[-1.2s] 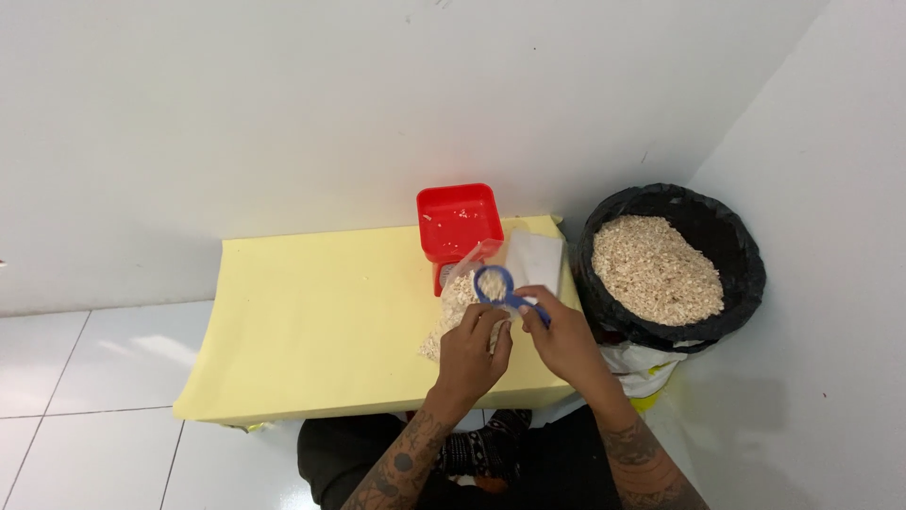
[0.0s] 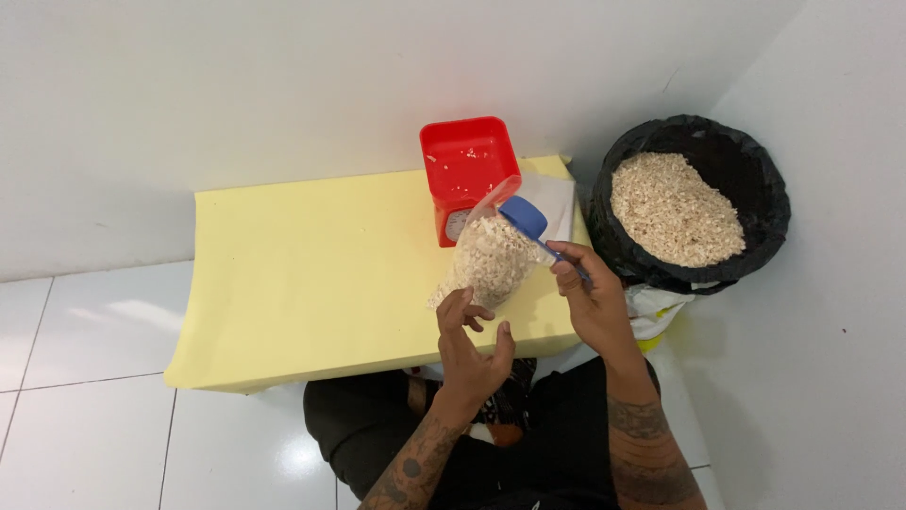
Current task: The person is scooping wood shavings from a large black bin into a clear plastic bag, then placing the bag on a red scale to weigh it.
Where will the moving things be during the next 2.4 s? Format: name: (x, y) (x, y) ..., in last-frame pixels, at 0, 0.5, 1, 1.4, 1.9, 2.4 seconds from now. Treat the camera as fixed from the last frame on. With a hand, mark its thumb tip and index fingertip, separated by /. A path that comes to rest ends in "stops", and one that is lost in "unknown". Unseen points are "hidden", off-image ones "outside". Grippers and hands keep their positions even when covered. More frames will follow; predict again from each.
blue plastic scoop: (532, 227) (604, 223) (685, 251) (667, 251) (644, 232) (666, 241)
left hand: (501, 319)/(469, 288) (537, 350)/(515, 313) (619, 304)/(630, 261) (593, 291)/(616, 255) (582, 300)/(606, 266) (581, 303)/(604, 269)
right hand: (565, 263)/(549, 245) (635, 258)/(622, 242) (706, 264)/(707, 252) (684, 264)/(676, 257) (656, 245)/(652, 235) (680, 266)/(682, 252)

